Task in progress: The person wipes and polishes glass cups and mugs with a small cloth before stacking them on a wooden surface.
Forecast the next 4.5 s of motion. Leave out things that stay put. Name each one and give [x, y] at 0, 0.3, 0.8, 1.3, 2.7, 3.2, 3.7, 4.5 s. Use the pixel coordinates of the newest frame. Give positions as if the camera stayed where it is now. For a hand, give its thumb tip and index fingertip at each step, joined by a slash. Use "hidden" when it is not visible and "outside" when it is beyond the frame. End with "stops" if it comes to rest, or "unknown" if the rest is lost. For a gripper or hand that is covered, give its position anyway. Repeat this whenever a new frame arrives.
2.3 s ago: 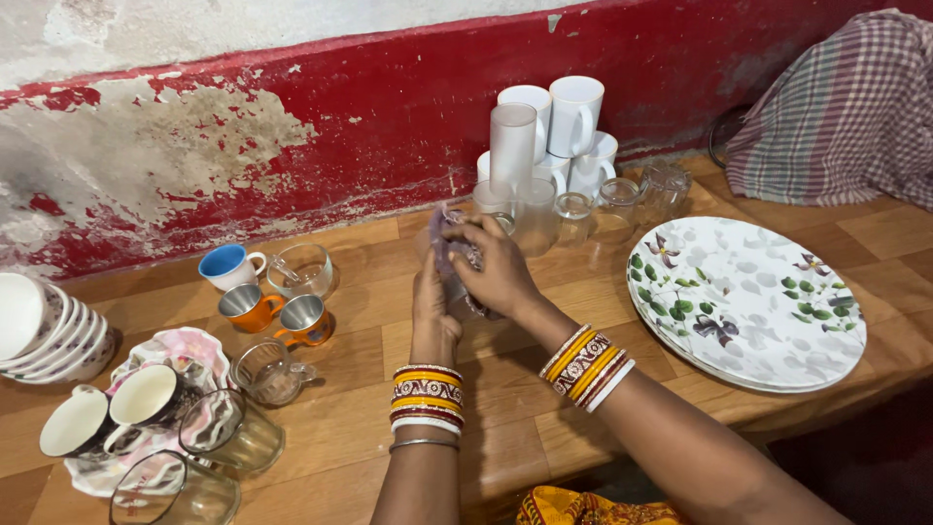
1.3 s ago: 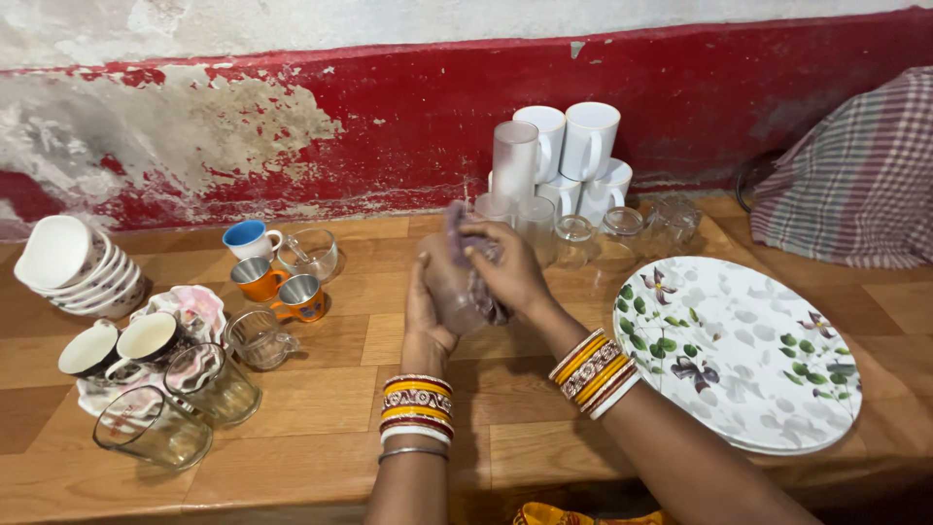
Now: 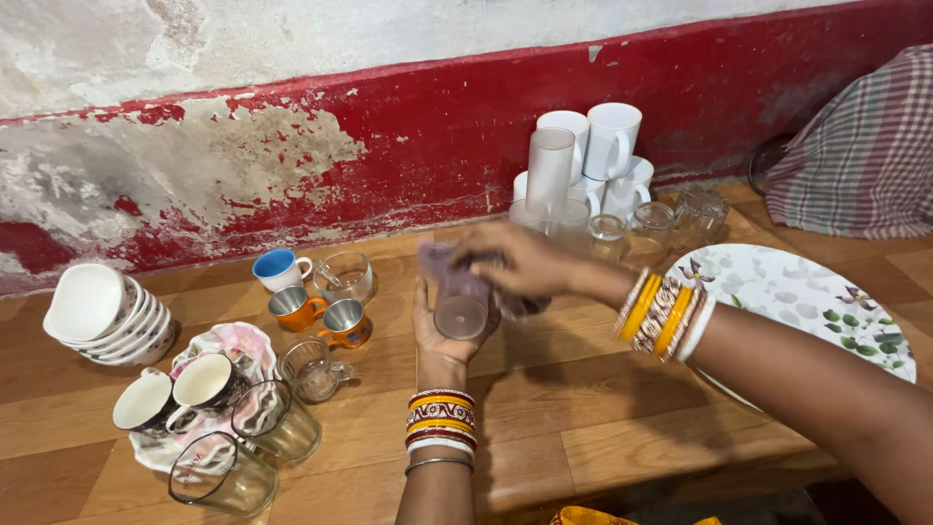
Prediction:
frosted glass tumbler: [462, 299] [463, 286] [462, 281] [469, 282] [494, 266] [470, 275] [485, 270] [454, 295]
small purple cloth: [455, 267] [508, 239] [506, 238] [494, 228] [519, 272] [519, 270] [521, 211] [441, 251]
left hand: [427, 288]/[459, 267] [437, 269]/[471, 255] [429, 282]/[452, 264] [451, 266]/[450, 285] [486, 252]/[459, 247] [443, 267]/[431, 280] [507, 274]/[463, 256] [425, 273]/[449, 269]
right hand: [481, 265]/[457, 255] [506, 235]/[492, 225] [516, 234]/[502, 220] [521, 241]/[504, 223] [529, 296]/[493, 268] [511, 292]/[497, 277] [496, 215]/[497, 192] [444, 255]/[435, 237]

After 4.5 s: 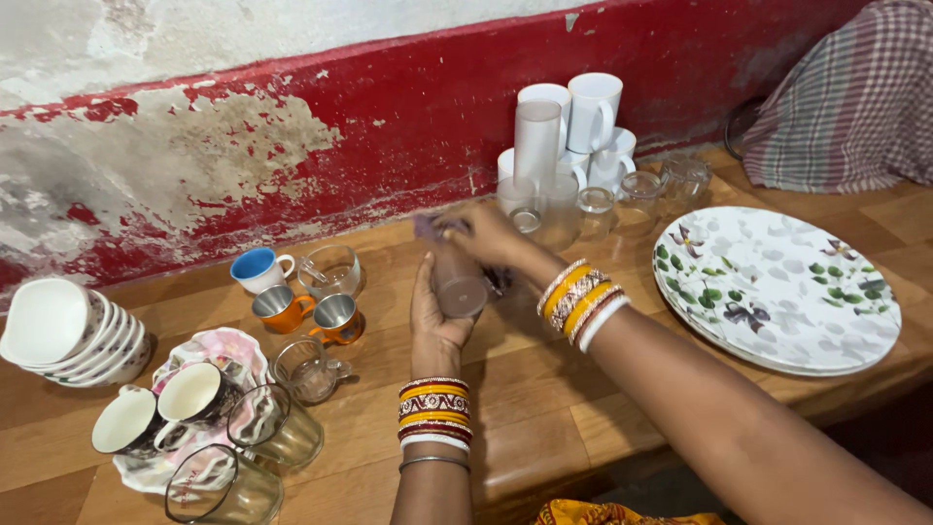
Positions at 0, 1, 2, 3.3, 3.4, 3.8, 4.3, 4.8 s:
frosted glass tumbler: [458, 277] [452, 263] [464, 257] [457, 231] [461, 225] [459, 231] [446, 244] [486, 243]
small purple cloth: [442, 233] [495, 261] [497, 250] [523, 212] [526, 235] [537, 240] [528, 213] [527, 231]
left hand: [426, 257]/[449, 251] [424, 256]/[456, 254] [431, 245]/[463, 242] [481, 220]/[434, 218] [489, 222]/[428, 213] [463, 263]/[451, 201] [434, 269]/[454, 210] [497, 264]/[451, 218]
right hand: [445, 237]/[434, 219] [480, 241]/[473, 227] [485, 236]/[479, 219] [519, 202]/[512, 185] [511, 221]/[501, 207] [515, 225]/[501, 209] [514, 208]/[501, 193] [517, 190]/[502, 190]

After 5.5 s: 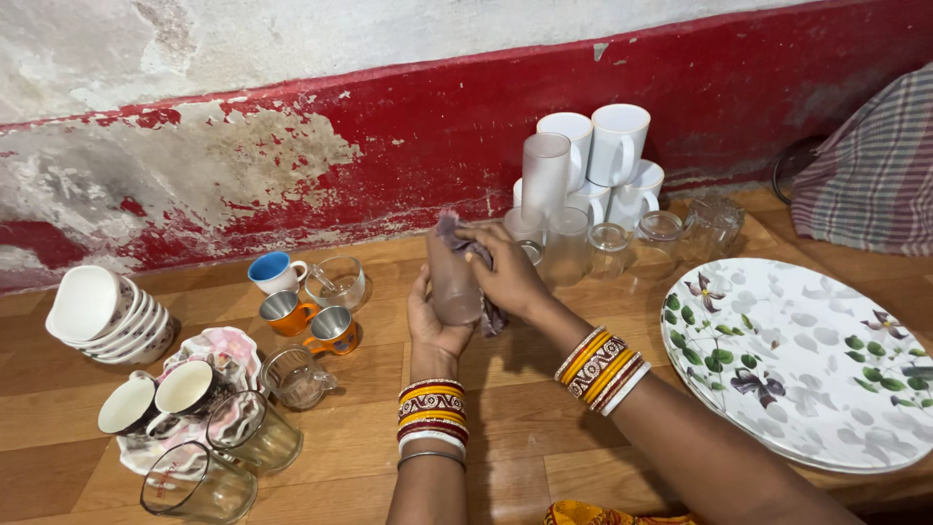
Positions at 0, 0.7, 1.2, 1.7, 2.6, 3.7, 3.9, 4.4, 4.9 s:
frosted glass tumbler: [453, 277] [443, 309] [437, 301] [441, 289] [425, 292] [410, 259] [424, 263] [437, 281] [448, 282]
small purple cloth: [471, 255] [422, 278] [465, 287] [483, 285] [470, 260] [515, 282] [481, 275] [487, 280] [498, 266]
left hand: [425, 266]/[450, 260] [404, 281]/[436, 276] [404, 282]/[436, 274] [406, 270]/[441, 263] [401, 273]/[414, 281] [444, 266]/[383, 246] [455, 266]/[401, 241] [408, 268]/[432, 257] [414, 264]/[444, 259]
right hand: [471, 255]/[461, 232] [446, 284]/[428, 263] [448, 274]/[431, 254] [469, 263]/[458, 246] [470, 263]/[461, 241] [492, 257]/[499, 244] [464, 263]/[462, 244] [473, 263]/[470, 246] [479, 247]/[477, 233]

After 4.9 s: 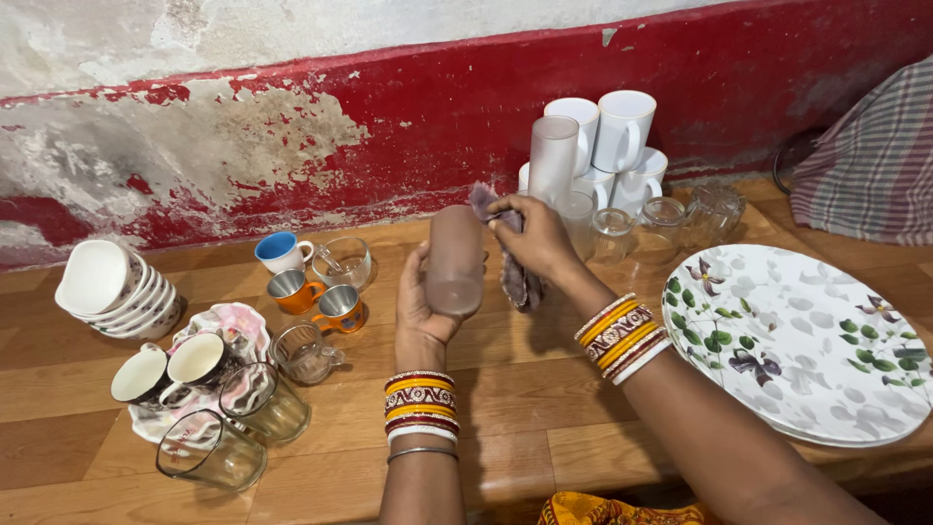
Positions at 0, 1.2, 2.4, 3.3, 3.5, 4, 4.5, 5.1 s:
frosted glass tumbler: [455, 261] [460, 263] [463, 246] [461, 228] [463, 243] [466, 257] [453, 253] [450, 272]
small purple cloth: [506, 245] [508, 243] [474, 238] [458, 219] [459, 236] [457, 248] [453, 245] [467, 225]
left hand: [422, 242]/[451, 239] [427, 247]/[463, 237] [487, 275]/[463, 215] [458, 224]/[421, 200] [442, 216]/[436, 220] [424, 229]/[435, 230] [419, 238]/[429, 234] [435, 245]/[417, 255]
right hand: [488, 226]/[485, 212] [487, 231]/[482, 216] [483, 285]/[467, 224] [496, 219]/[473, 217] [459, 290]/[442, 242] [453, 295]/[434, 247] [462, 269]/[454, 262] [486, 243]/[484, 209]

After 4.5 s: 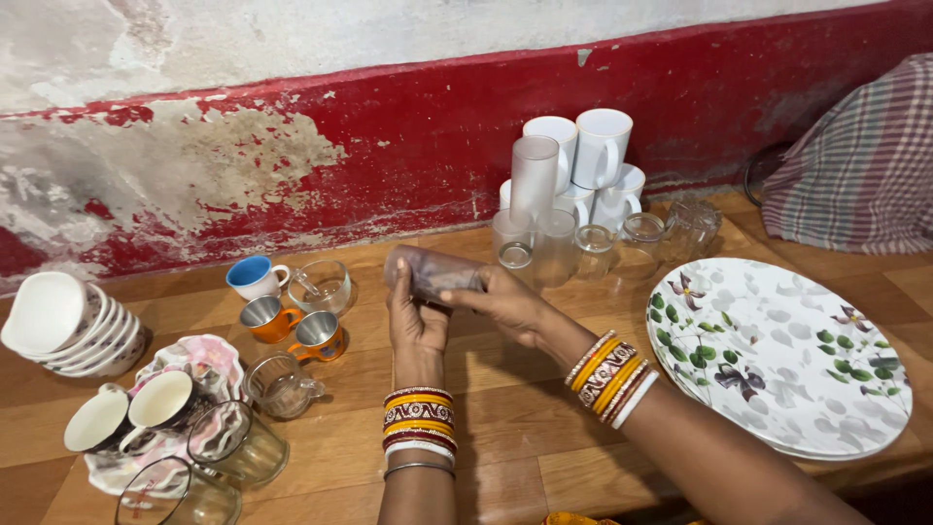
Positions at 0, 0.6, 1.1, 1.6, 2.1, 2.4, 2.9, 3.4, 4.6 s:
frosted glass tumbler: [436, 276] [432, 295] [429, 305] [417, 283] [369, 276] [356, 286] [419, 272] [498, 247] [591, 279]
small purple cloth: [439, 276] [458, 254] [425, 277] [430, 264] [439, 269] [444, 327] [447, 314] stops
left hand: [400, 262]/[411, 256] [416, 268]/[398, 278] [411, 271]/[426, 266] [438, 305]/[405, 258] [408, 288]/[361, 252] [358, 265]/[311, 269] [394, 274]/[410, 275] [497, 255]/[483, 237] [544, 275]/[540, 281]
right hand: [446, 294]/[438, 286] [470, 268]/[467, 233] [445, 302]/[438, 274] [448, 283]/[439, 258] [449, 289]/[447, 268] [424, 328]/[438, 286] [409, 265]/[461, 212] [488, 246]/[530, 207] [572, 277]/[589, 240]

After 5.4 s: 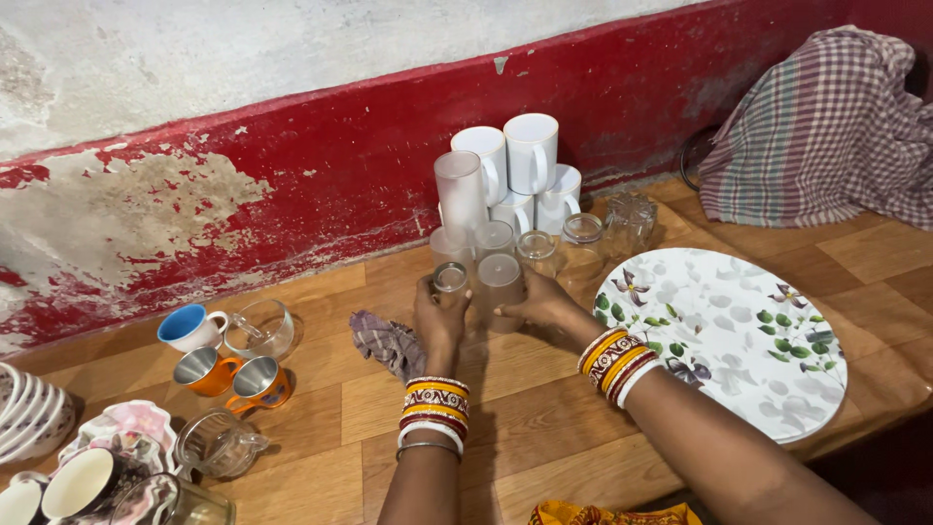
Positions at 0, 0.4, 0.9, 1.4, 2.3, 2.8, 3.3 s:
frosted glass tumbler: [500, 292] [460, 291] [446, 280] [453, 287] stops
small clear glass: [450, 289] [414, 291] [470, 311] [510, 295] [496, 289] stops
left hand: [471, 292]/[440, 278] [436, 294]/[400, 285] [489, 311]/[452, 292] [476, 318]/[456, 331] [455, 305]/[421, 272] [465, 305]/[429, 277] [465, 307]/[430, 282]
right hand: [497, 312]/[506, 264] [459, 311]/[477, 268] [495, 340]/[485, 303] [501, 310]/[521, 257] [500, 313]/[510, 277] [494, 299]/[512, 260] [499, 296]/[514, 255]

